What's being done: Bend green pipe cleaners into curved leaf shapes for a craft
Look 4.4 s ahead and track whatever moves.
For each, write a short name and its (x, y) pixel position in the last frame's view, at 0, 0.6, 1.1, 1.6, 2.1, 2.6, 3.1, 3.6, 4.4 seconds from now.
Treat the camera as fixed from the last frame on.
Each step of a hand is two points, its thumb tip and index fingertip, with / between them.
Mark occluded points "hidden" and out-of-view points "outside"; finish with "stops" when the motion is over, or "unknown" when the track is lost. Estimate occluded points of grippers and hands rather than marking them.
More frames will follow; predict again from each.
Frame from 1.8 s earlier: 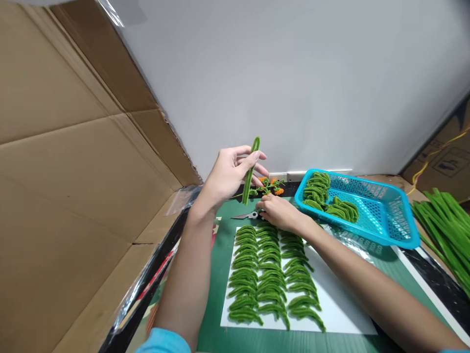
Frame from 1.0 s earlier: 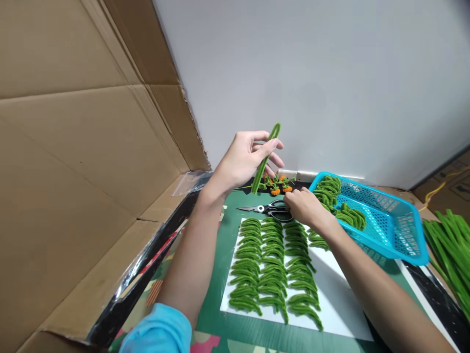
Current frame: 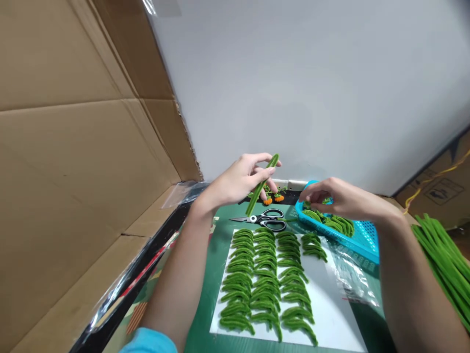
long folded green pipe cleaner: (262, 183) (263, 182) (225, 147) (220, 160) (251, 162) (293, 153) (310, 165) (303, 163) (305, 162)
short green pipe cleaner offcut: hidden (290, 220) (308, 278) stops
left hand: (281, 168)/(285, 168) (287, 168)/(287, 169) (232, 108)/(246, 120) (233, 129)/(238, 140) (260, 132)/(273, 144) (287, 145)/(292, 147) (308, 156)/(312, 165) (308, 160)/(302, 165) (303, 156)/(296, 166)
right hand: (311, 205)/(299, 204) (317, 231)/(304, 237) (310, 255)/(306, 260) (269, 216)/(261, 211) (260, 184)/(257, 175) (301, 166)/(296, 182) (311, 173)/(305, 186) (304, 172)/(296, 179) (322, 167)/(310, 166)

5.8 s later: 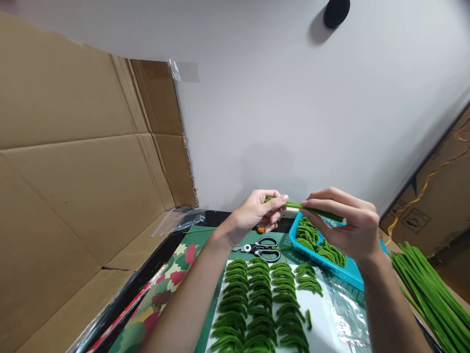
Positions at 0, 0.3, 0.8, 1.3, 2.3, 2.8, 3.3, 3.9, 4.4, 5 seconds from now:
long folded green pipe cleaner: (295, 205) (299, 196) (294, 193) (293, 194) (289, 197) (289, 198) (292, 197) (299, 201) (290, 195) (296, 201)
left hand: (293, 197)/(279, 211) (299, 189)/(287, 201) (298, 195)/(290, 199) (297, 196)/(292, 199) (293, 198)/(288, 202) (295, 197)/(289, 202) (297, 198)/(291, 200) (293, 208)/(298, 214) (296, 196)/(289, 200) (293, 207)/(297, 212)
right hand: (306, 211)/(303, 209) (311, 199)/(312, 203) (299, 197)/(298, 201) (298, 198)/(297, 202) (301, 206)/(290, 207) (305, 206)/(294, 203) (303, 202)/(292, 200) (296, 200)/(303, 213) (304, 202)/(295, 198) (297, 202)/(301, 215)

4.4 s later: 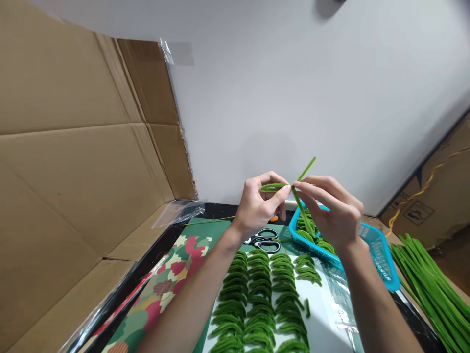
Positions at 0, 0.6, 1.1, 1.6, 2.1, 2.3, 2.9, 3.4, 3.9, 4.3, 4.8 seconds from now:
long folded green pipe cleaner: (290, 186) (297, 193) (297, 192) (293, 187) (295, 191) (294, 189) (294, 191) (292, 196) (295, 183) (287, 177) (289, 181)
left hand: (297, 187)/(290, 192) (293, 200)/(297, 204) (303, 193)/(294, 197) (297, 187)/(291, 191) (298, 191)/(293, 195) (299, 192)/(296, 191) (297, 194)/(300, 192) (302, 202)/(292, 207) (299, 189)/(299, 192) (292, 181)/(289, 186) (293, 180)/(293, 188)
right hand: (305, 194)/(295, 189) (297, 194)/(301, 208) (307, 195)/(302, 193) (305, 193)/(293, 188) (300, 197)/(295, 185) (298, 198)/(292, 182) (298, 200)/(294, 184) (301, 203)/(296, 199) (308, 192)/(304, 187) (297, 188)/(295, 179) (300, 183)/(295, 181)

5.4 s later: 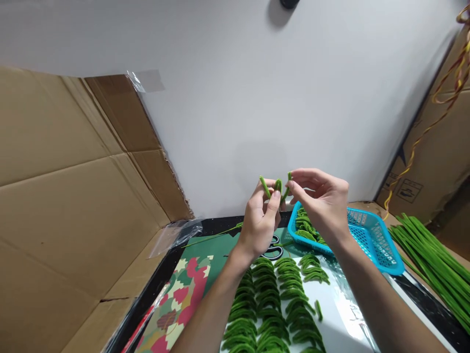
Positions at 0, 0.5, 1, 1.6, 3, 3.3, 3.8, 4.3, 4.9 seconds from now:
long folded green pipe cleaner: (277, 189) (273, 188) (275, 190) (276, 197) (271, 199) (271, 202) (268, 200) (271, 201) (275, 202)
left hand: (282, 190)/(282, 191) (277, 186)/(278, 195) (281, 188)/(280, 197) (288, 197)/(285, 208) (287, 197)/(283, 204) (282, 201)/(279, 206) (280, 198)/(277, 205) (283, 199)/(279, 207) (290, 204)/(286, 211)
right hand: (289, 184)/(288, 178) (282, 191)/(277, 187) (289, 189)/(276, 180) (291, 193)/(285, 198) (289, 196)/(283, 197) (286, 197)/(282, 202) (284, 195)/(280, 199) (284, 193)/(282, 200) (293, 192)/(275, 182)

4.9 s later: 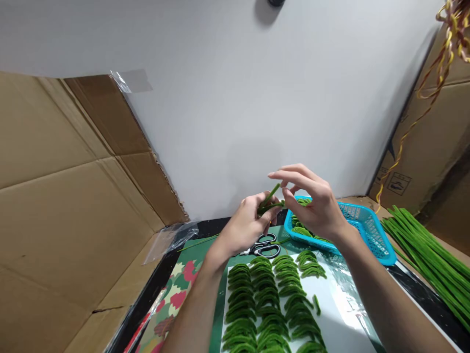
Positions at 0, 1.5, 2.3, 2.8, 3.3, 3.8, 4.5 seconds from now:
long folded green pipe cleaner: (269, 202) (262, 193) (267, 195) (261, 194) (261, 195) (258, 194) (254, 192)
left hand: (284, 203)/(281, 210) (274, 190)/(274, 197) (278, 190)/(276, 202) (272, 187)/(270, 196) (276, 189)/(271, 199) (271, 188)/(264, 196) (267, 187)/(267, 193)
right hand: (287, 191)/(269, 182) (279, 193)/(278, 198) (284, 193)/(287, 203) (276, 196)/(277, 202) (278, 192)/(282, 204) (272, 195)/(275, 206) (274, 198)/(269, 191)

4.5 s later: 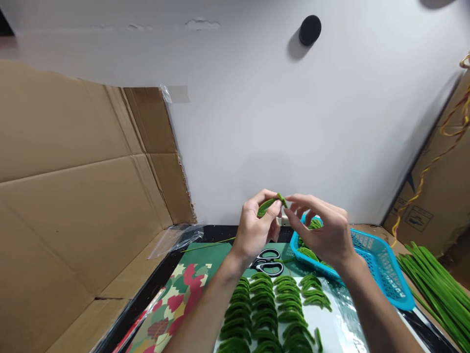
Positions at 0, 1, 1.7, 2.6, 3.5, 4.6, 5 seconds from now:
long folded green pipe cleaner: (270, 203) (272, 209) (274, 209) (271, 205) (277, 217) (289, 215) (283, 215)
left hand: (284, 200)/(283, 206) (290, 206)/(287, 213) (291, 206)/(288, 217) (285, 201)/(282, 210) (298, 220)/(292, 224) (303, 217)/(303, 226) (301, 214)/(299, 228)
right hand: (289, 211)/(285, 204) (294, 214)/(283, 204) (292, 220)/(284, 202) (291, 213)/(294, 224) (285, 212)/(302, 230) (295, 205)/(312, 227) (293, 210)/(306, 231)

